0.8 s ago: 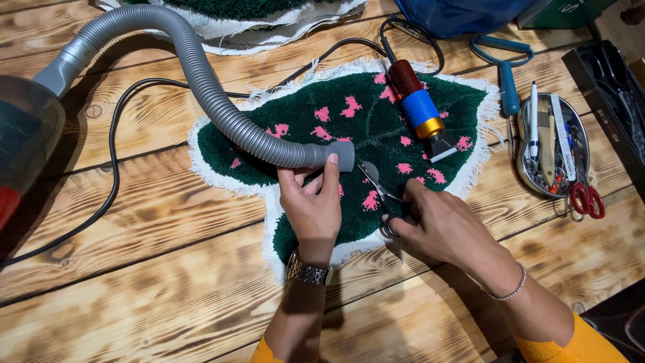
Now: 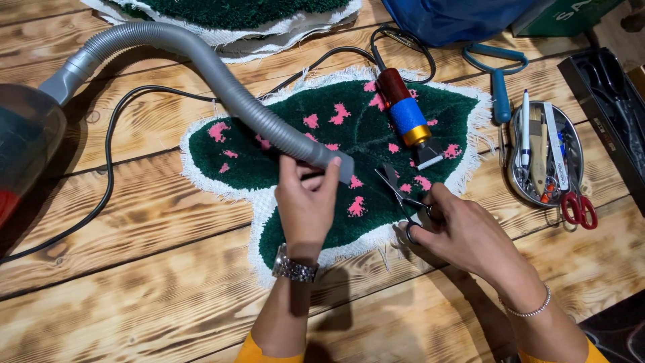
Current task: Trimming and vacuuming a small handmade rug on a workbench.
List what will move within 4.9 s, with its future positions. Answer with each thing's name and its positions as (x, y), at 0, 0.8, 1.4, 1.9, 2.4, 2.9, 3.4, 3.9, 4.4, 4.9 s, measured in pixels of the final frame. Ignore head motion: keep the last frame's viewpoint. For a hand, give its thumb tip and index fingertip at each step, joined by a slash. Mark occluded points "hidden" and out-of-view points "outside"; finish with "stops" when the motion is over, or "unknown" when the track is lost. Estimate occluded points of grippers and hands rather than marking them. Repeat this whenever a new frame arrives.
grey ribbed vacuum hose with nozzle: (217, 75) (235, 82) (96, 124) (108, 131) (117, 132) stops
metal duckbill scissors: (403, 201) (432, 201) (378, 233) (355, 251) (330, 248) (331, 246) (333, 245) (328, 246) stops
left hand: (338, 162)/(316, 146) (356, 180)/(337, 164) (231, 201)/(212, 186) (234, 216)/(214, 198) (239, 221)/(215, 199) stops
right hand: (408, 230)/(434, 208) (440, 235)/(461, 218) (399, 261)/(409, 237) (374, 278)/(390, 252) (350, 281)/(364, 253) (353, 268)/(365, 245) stops

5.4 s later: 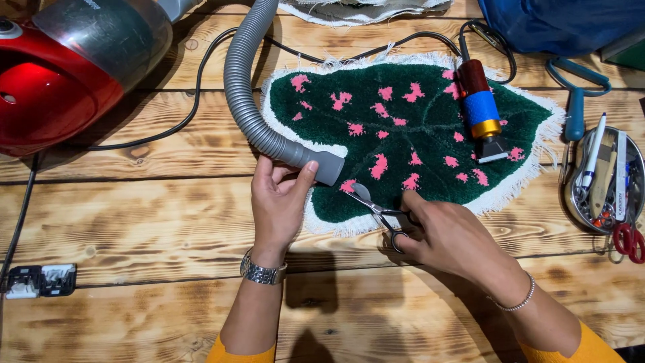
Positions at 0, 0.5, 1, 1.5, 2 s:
grey ribbed vacuum hose with nozzle: (239, 61) (239, 62) (241, 61) (268, 62) (270, 45)
metal duckbill scissors: (379, 212) (379, 211) (381, 207) (383, 202) (387, 184)
left hand: (314, 165)/(297, 141) (314, 164)/(297, 141) (315, 164)/(298, 141) (338, 172)/(324, 152) (356, 160)/(333, 151)
right hand: (395, 239)/(412, 214) (398, 236)/(410, 213) (401, 231)/(411, 208) (395, 228)/(412, 204) (404, 209)/(413, 174)

